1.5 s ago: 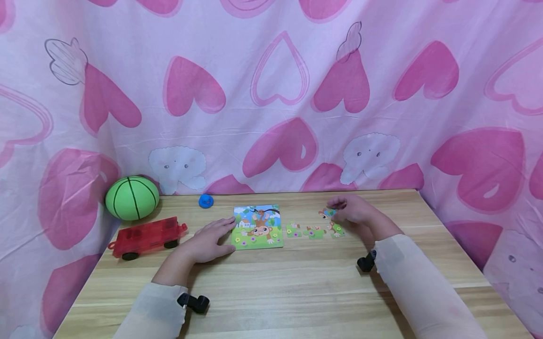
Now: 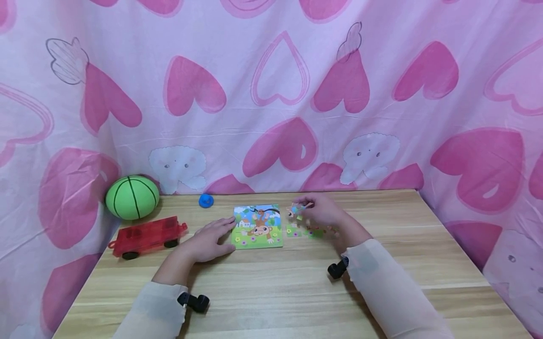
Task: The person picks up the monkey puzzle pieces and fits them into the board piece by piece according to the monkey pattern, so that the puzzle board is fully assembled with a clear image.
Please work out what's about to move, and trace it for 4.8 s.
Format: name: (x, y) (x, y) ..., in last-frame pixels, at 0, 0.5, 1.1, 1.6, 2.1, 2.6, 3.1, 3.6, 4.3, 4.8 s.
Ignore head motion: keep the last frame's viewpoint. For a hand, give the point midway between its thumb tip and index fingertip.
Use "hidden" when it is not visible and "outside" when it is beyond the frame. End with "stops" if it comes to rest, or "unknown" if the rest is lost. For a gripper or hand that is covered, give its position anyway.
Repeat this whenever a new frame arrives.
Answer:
blue and orange puzzle piece: (295, 211) (276, 218) (269, 218) (269, 224) stops
right hand: (297, 208) (276, 215) (267, 222) (268, 222) (268, 222) (267, 223) (268, 224) (275, 217) (293, 226) (293, 230)

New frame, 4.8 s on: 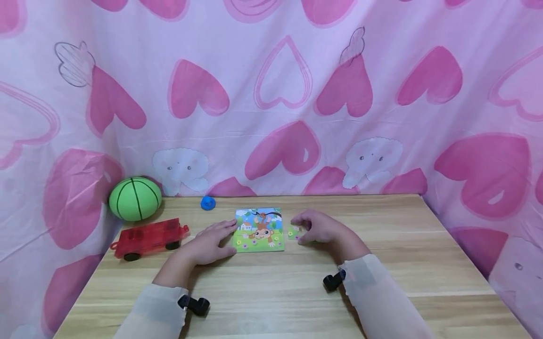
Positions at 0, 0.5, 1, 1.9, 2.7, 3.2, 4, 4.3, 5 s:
green corner puzzle piece with yellow flower: (294, 234) (293, 234) (294, 234) (250, 239) (245, 240) stops
right hand: (295, 233) (296, 234) (295, 234) (248, 237) (242, 245) (242, 243) (247, 237) (273, 227) (313, 228)

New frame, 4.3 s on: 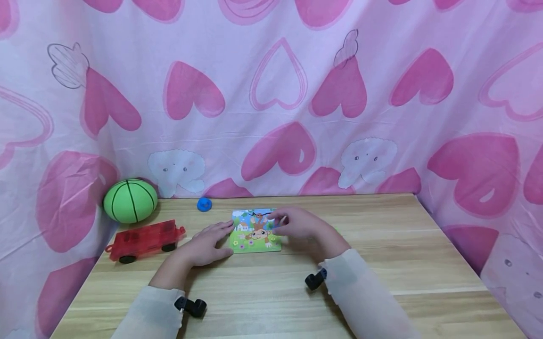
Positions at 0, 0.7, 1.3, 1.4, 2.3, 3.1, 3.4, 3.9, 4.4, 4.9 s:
green edge puzzle piece with pink flower: (314, 235) (314, 235) (313, 234) (313, 234) (285, 236) (257, 238) (257, 238) (255, 240) stops
right hand: (270, 227) (309, 228) (314, 235) (314, 236) (288, 234) (256, 234) (255, 233) (256, 240) (254, 243) (253, 244)

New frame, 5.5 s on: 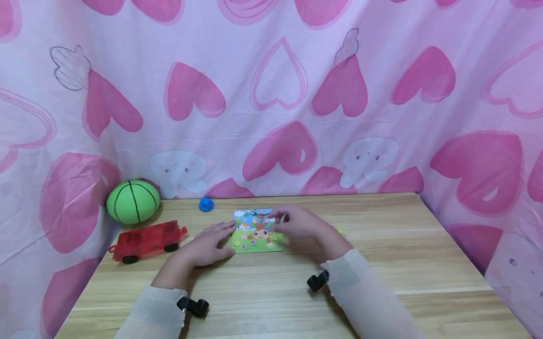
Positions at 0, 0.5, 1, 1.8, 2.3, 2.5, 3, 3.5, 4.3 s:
green and orange corner puzzle piece: (341, 232) (341, 232) (341, 232) (334, 230) (330, 225) (317, 228) (283, 233) (274, 235) (274, 239)
right hand: (270, 225) (323, 225) (340, 232) (335, 231) (329, 228) (319, 227) (284, 231) (273, 232) (271, 240)

